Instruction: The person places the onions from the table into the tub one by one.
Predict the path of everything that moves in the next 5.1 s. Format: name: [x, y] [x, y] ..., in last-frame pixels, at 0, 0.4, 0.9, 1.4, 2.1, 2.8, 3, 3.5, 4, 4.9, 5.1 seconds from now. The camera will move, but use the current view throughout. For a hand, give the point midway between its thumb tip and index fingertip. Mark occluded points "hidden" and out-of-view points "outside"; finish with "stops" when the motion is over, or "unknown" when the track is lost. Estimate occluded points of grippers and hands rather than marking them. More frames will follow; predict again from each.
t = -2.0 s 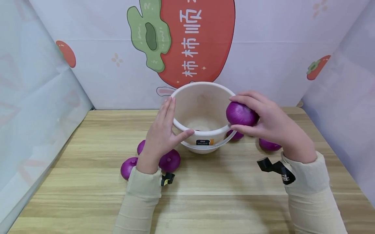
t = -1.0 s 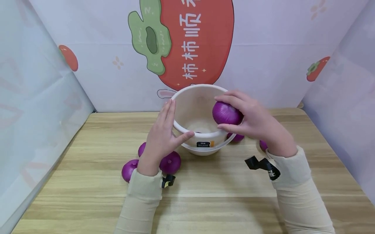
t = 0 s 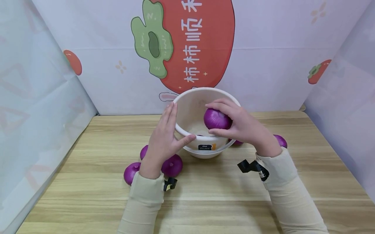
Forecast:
purple onion: [217, 120] [216, 120] [204, 128] stops
right hand: [208, 121] [207, 123] [207, 123] [210, 122] [210, 130] [218, 140] [223, 139] [234, 135] [242, 132] unknown

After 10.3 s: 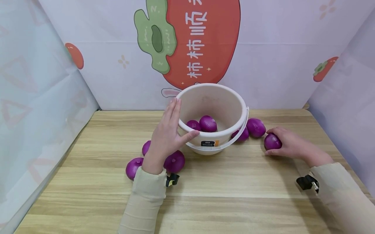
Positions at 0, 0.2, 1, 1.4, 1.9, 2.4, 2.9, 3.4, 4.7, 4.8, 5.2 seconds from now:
purple onion: [273, 142] [273, 142] [274, 143] [275, 143] [278, 142] [280, 142] [282, 141] [286, 139] [292, 132] stops
right hand: [267, 144] [268, 144] [268, 144] [269, 144] [272, 144] [274, 143] [276, 142] [279, 140] [286, 134] stops

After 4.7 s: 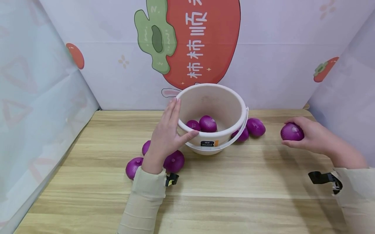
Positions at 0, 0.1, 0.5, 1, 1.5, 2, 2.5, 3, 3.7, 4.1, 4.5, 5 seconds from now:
purple onion: [292, 133] [292, 132] [292, 131] [291, 130] [290, 129] [285, 126] [281, 122] [277, 119] [272, 116] [272, 114] [270, 112] [265, 108]
right hand: [286, 135] [286, 135] [286, 133] [285, 132] [284, 131] [278, 127] [274, 125] [270, 122] [265, 118] [264, 115] [262, 113] [257, 110]

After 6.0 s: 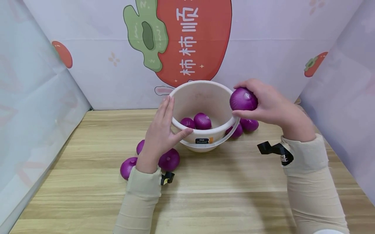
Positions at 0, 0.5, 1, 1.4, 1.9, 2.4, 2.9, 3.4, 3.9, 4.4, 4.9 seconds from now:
purple onion: [243, 101] [234, 103] [224, 105] [221, 107] [212, 128] stops
right hand: [235, 102] [226, 103] [217, 106] [213, 107] [213, 108] [214, 108] [218, 110] [226, 118] [233, 121] [242, 121] [247, 118]

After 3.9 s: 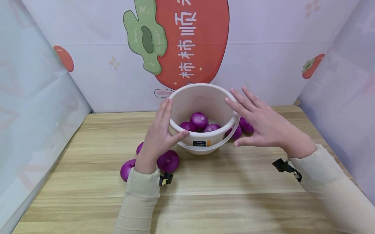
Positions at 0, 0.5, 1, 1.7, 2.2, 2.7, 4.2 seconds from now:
right hand: [231, 123] [240, 122] [245, 120] [245, 120] [242, 122] [242, 123] [243, 127]

